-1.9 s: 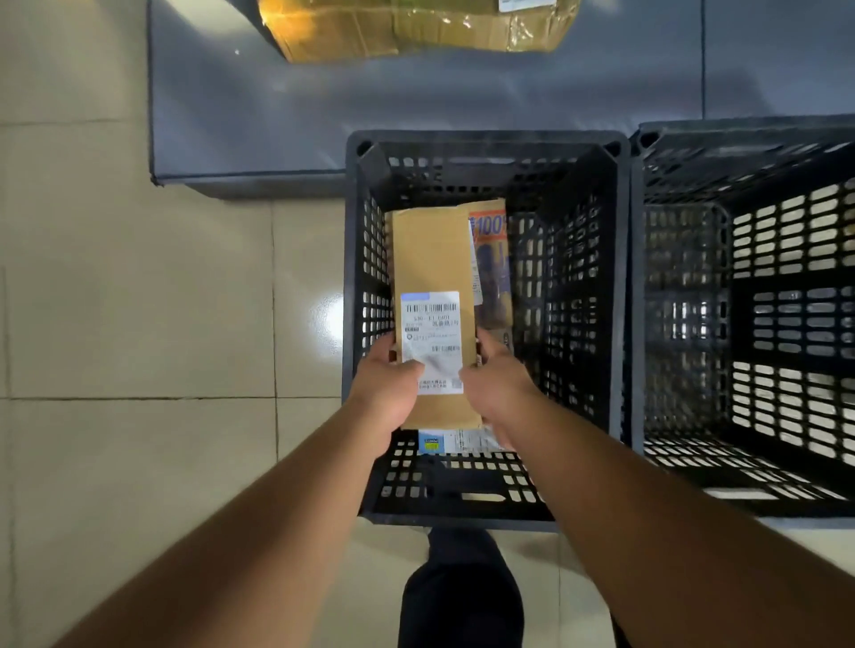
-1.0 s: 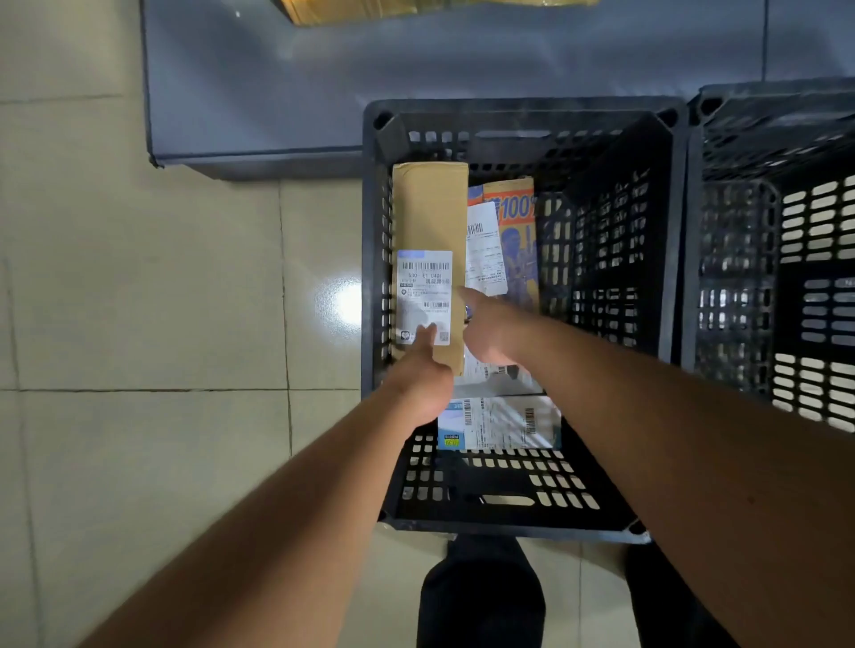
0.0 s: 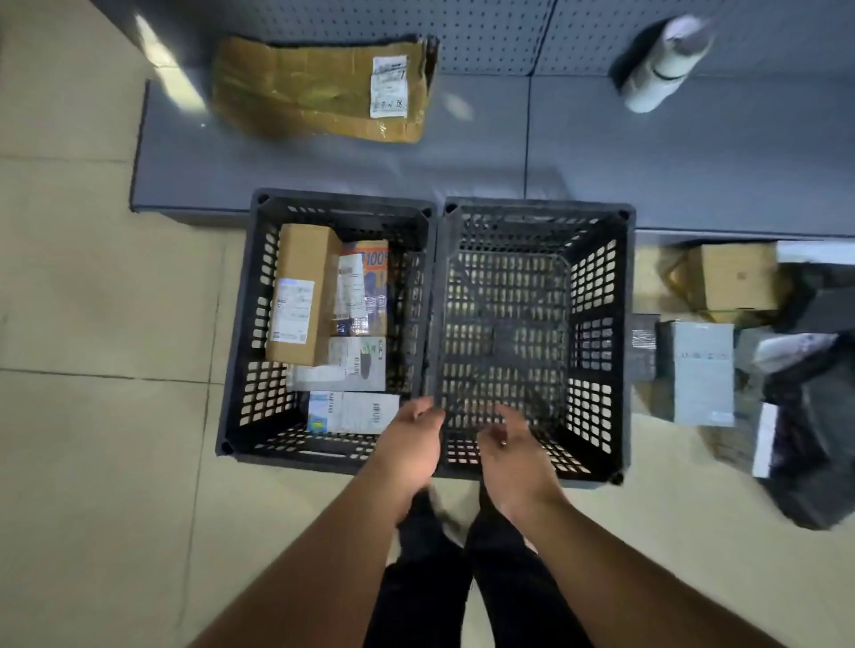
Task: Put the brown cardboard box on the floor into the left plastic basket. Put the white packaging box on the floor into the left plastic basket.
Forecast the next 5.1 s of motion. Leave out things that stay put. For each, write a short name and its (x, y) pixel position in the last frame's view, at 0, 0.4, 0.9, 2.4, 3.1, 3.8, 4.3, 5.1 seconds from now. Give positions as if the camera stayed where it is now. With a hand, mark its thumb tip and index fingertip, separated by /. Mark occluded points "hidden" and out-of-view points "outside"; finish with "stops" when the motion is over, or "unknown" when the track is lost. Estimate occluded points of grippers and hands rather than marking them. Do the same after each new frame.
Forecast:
gray-white packaging box: (699, 373) (699, 373) (699, 373) (718, 373) (774, 359) (669, 398) (552, 412) (318, 387)
left hand: (435, 408)/(436, 396) (518, 420)/(511, 408) (679, 419)/(689, 410) (724, 368)/(694, 376) (784, 366)/(747, 363) (742, 447)/(622, 370) (593, 437)/(501, 381) (265, 394)/(306, 404)
right hand: (485, 430)/(492, 402) (621, 443)/(625, 419) (758, 452)/(750, 443) (742, 367)/(725, 378) (841, 355)/(793, 367) (760, 424)/(711, 414) (665, 432)/(618, 426) (357, 395)/(341, 403)

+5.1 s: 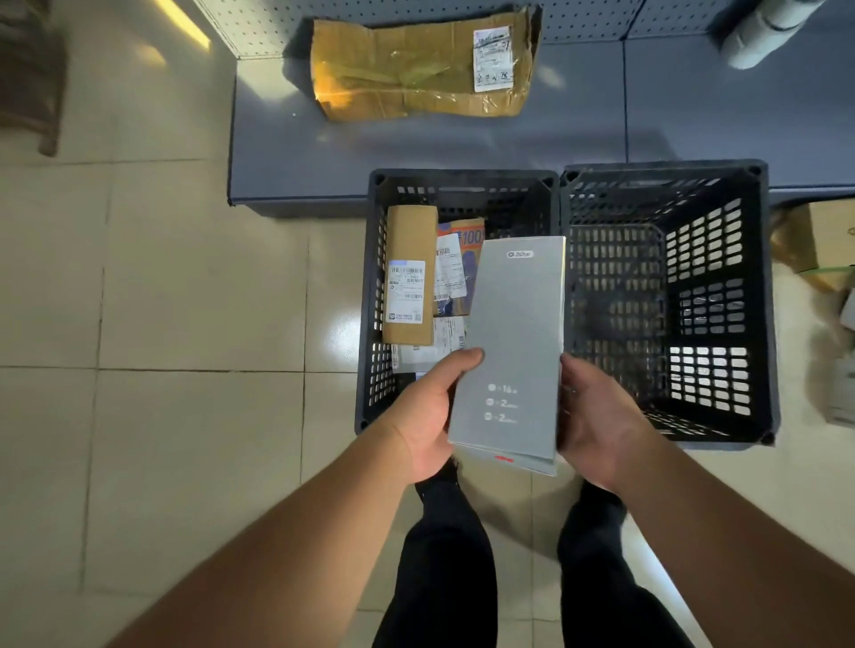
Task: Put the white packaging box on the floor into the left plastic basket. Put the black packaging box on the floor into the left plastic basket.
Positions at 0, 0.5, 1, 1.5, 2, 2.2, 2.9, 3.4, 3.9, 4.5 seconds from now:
gray-white packaging box: (512, 350) (504, 336) (495, 325) (472, 270) (462, 255) stops
left hand: (485, 355)/(505, 367) (460, 350)/(458, 321) (466, 317)/(463, 315) (447, 293)/(465, 275) (447, 324)/(454, 292) (452, 315)/(454, 291) (460, 333)/(454, 316) (493, 410)/(492, 403) (735, 437)/(729, 430) outside
right hand: (551, 356)/(526, 366) (543, 335)/(534, 343) (516, 325)/(516, 323) (488, 288)/(499, 279) (486, 274)/(489, 269) (498, 288)/(499, 290) (536, 317)/(513, 330) (586, 402)/(560, 406) outside/(801, 466) outside

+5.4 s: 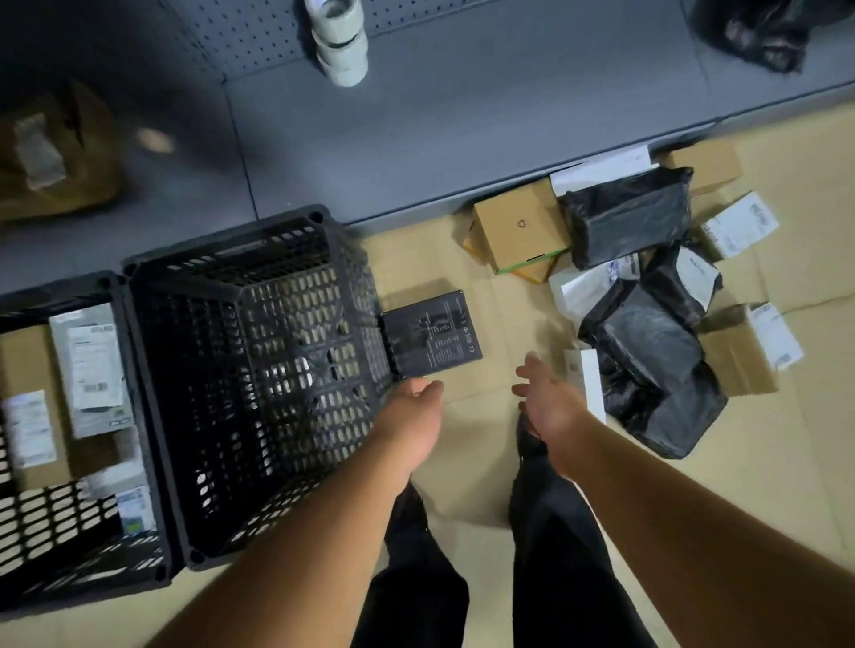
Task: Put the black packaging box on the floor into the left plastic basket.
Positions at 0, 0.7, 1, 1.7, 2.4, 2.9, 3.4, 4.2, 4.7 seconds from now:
flat black packaging box: (432, 334) (431, 333) (429, 333) (486, 329) (366, 469) (282, 621) outside outside (28, 554)
left hand: (433, 376)/(431, 377) (412, 340)/(394, 344) (407, 332)/(393, 342) (422, 314)/(431, 324) (241, 472)/(274, 467) outside/(194, 638) outside outside outside
right hand: (530, 357)/(516, 370) (479, 311)/(480, 329) (466, 307)/(468, 318) (539, 300)/(528, 327) (489, 419)/(456, 433) (373, 540)/(349, 568) outside outside (61, 521)/(106, 504)

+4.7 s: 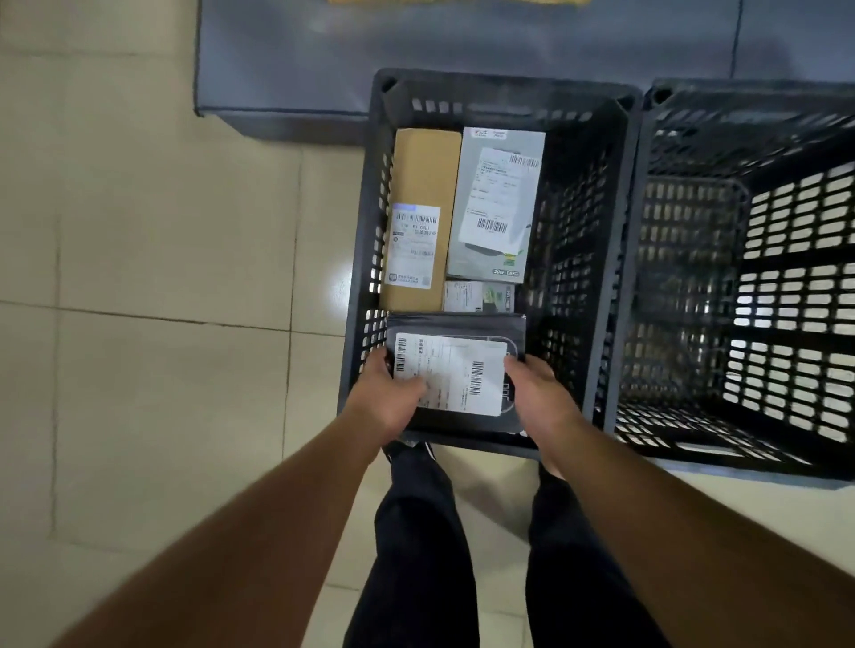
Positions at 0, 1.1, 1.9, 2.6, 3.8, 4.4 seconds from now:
gray-white packaging box: (496, 204) (496, 204) (496, 204) (496, 204) (501, 206) (470, 204)
flat black packaging box: (454, 373) (483, 364) (438, 353) stops
left hand: (420, 379)/(403, 352) (455, 366)/(427, 337) (408, 384)/(405, 330) (414, 393)/(415, 344) (422, 303)/(404, 263) (415, 323)/(395, 283)
right hand: (514, 352)/(519, 352) (520, 352)/(548, 363) (467, 334)/(484, 347) (460, 371)/(481, 355) (504, 237)/(514, 231) (480, 234)/(508, 217)

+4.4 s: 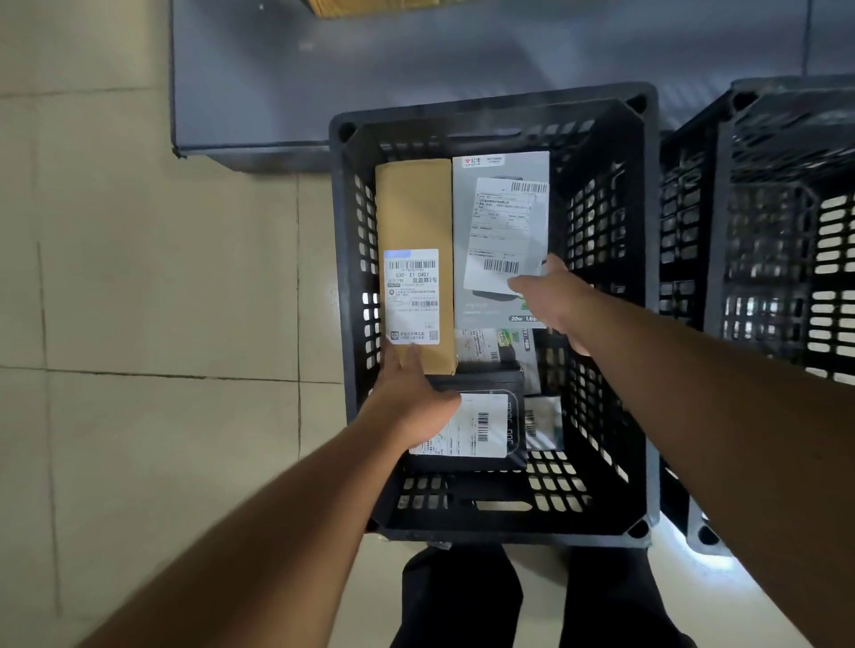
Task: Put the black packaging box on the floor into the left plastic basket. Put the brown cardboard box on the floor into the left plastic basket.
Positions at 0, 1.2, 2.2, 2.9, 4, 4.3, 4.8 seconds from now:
gray-white packaging box: (501, 240) (525, 238) stops
left hand: (449, 393)/(418, 339) (406, 450)/(385, 390) outside outside outside outside outside
right hand: (519, 279)/(547, 253) (601, 439)/(608, 371) outside outside outside outside outside

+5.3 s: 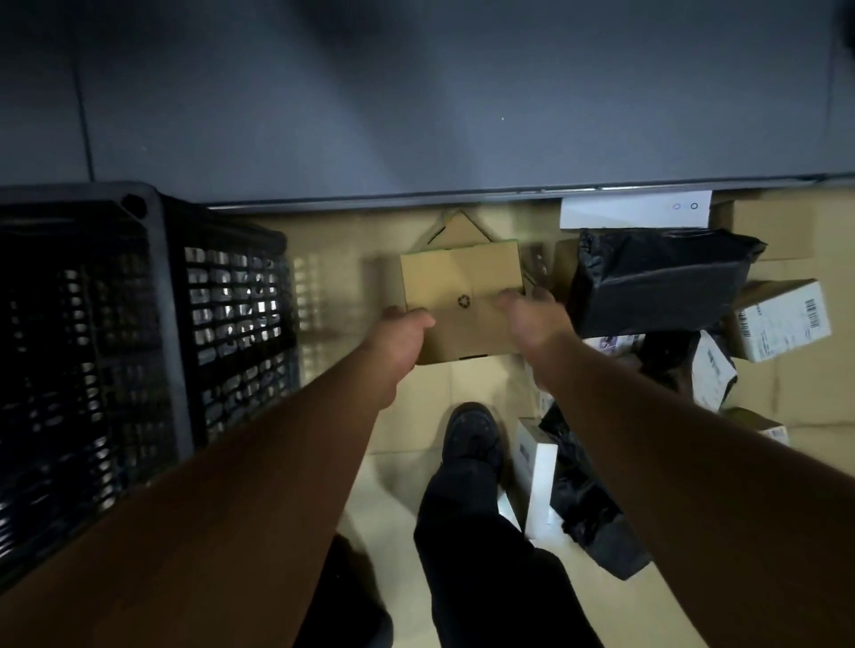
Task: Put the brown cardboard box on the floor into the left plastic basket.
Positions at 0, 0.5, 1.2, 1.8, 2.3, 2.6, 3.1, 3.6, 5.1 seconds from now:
brown cardboard box with green sides: (464, 301) (430, 386) outside outside outside outside outside outside outside
left hand: (430, 320)/(426, 320) (360, 429)/(356, 378) outside outside outside outside outside outside outside
right hand: (501, 295)/(506, 293) (492, 408)/(483, 407) outside outside outside outside outside outside outside

